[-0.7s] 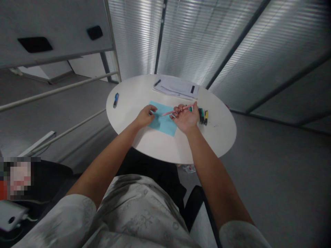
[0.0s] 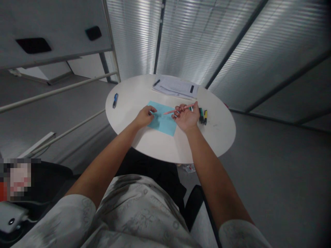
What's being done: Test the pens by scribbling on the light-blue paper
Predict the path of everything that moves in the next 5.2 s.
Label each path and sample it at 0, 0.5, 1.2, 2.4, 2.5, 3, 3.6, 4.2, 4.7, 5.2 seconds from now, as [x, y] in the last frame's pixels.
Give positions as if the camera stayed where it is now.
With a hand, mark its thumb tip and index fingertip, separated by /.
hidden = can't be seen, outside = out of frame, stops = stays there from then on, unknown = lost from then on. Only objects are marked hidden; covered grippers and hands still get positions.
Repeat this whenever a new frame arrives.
pink pen: [180, 110] [182, 109] [188, 109] [183, 112] [186, 110] [181, 116] [182, 113] [182, 111] [182, 114] [184, 112]
right hand: [195, 99]/[182, 110] [195, 97]/[184, 108] [177, 106]/[181, 107] [179, 110]/[176, 116] [180, 109]/[178, 112] [178, 110]/[182, 102] unknown

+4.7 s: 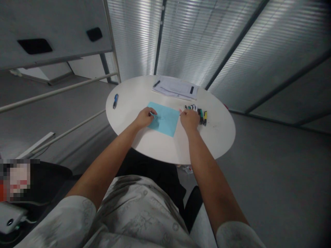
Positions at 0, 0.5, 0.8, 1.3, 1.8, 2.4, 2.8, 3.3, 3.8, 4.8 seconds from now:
small clear pen cap: [154, 114] [154, 115] [153, 115] [153, 115] [154, 116] [156, 117] [159, 119] hidden hidden hidden
blue pen with black grip: [116, 101] [116, 101] [116, 101] [116, 101] [116, 101] [116, 101] [116, 101] [116, 101] [113, 100] [173, 106]
left hand: [151, 118]/[156, 115] [151, 118]/[156, 116] [151, 118]/[156, 116] [151, 118]/[156, 116] [151, 117]/[156, 116] [153, 118]/[158, 118] [156, 119]/[160, 120] [127, 105]/[127, 100] [119, 105]/[114, 102] [160, 105]/[164, 105]
right hand: [183, 111]/[182, 114] [184, 115]/[184, 115] [179, 117]/[177, 114] [179, 117]/[178, 115] [177, 115]/[173, 115] [178, 115]/[174, 115] [171, 117]/[168, 115] [172, 117]/[167, 117] [173, 117]/[168, 117] [186, 103]/[179, 109]

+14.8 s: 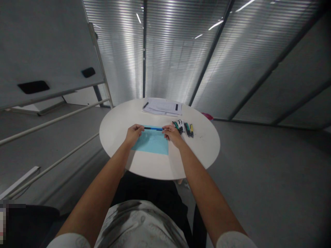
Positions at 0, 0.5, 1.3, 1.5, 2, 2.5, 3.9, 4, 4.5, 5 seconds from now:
blue pen with black grip: [155, 129] [156, 128] [155, 129] [155, 129] [155, 129] [155, 129] [155, 128] [155, 129] [155, 128] [162, 125]
right hand: [162, 131]/[163, 129] [162, 132]/[162, 129] [162, 131]/[163, 129] [161, 131]/[162, 129] [161, 130]/[162, 131] [162, 127]/[163, 131] [162, 127]/[164, 131] [162, 129]/[163, 130] [162, 129]/[163, 128] [170, 123]/[170, 124]

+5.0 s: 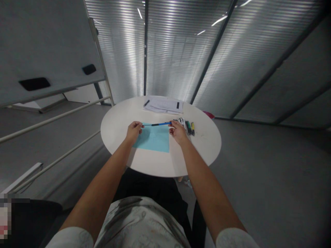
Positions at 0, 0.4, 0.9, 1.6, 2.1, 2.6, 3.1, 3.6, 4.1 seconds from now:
thin pen refill with tip: [146, 125] [145, 124] [145, 124] [146, 125] [148, 126] [152, 129] [152, 129] [152, 129] [153, 131]
right hand: [171, 121]/[171, 122] [176, 119]/[175, 120] [177, 117]/[176, 120] [171, 122]/[171, 121] [165, 131]/[162, 130] [159, 132]/[159, 131] [163, 128]/[162, 129] [159, 131]/[160, 133] [158, 132]/[158, 130]

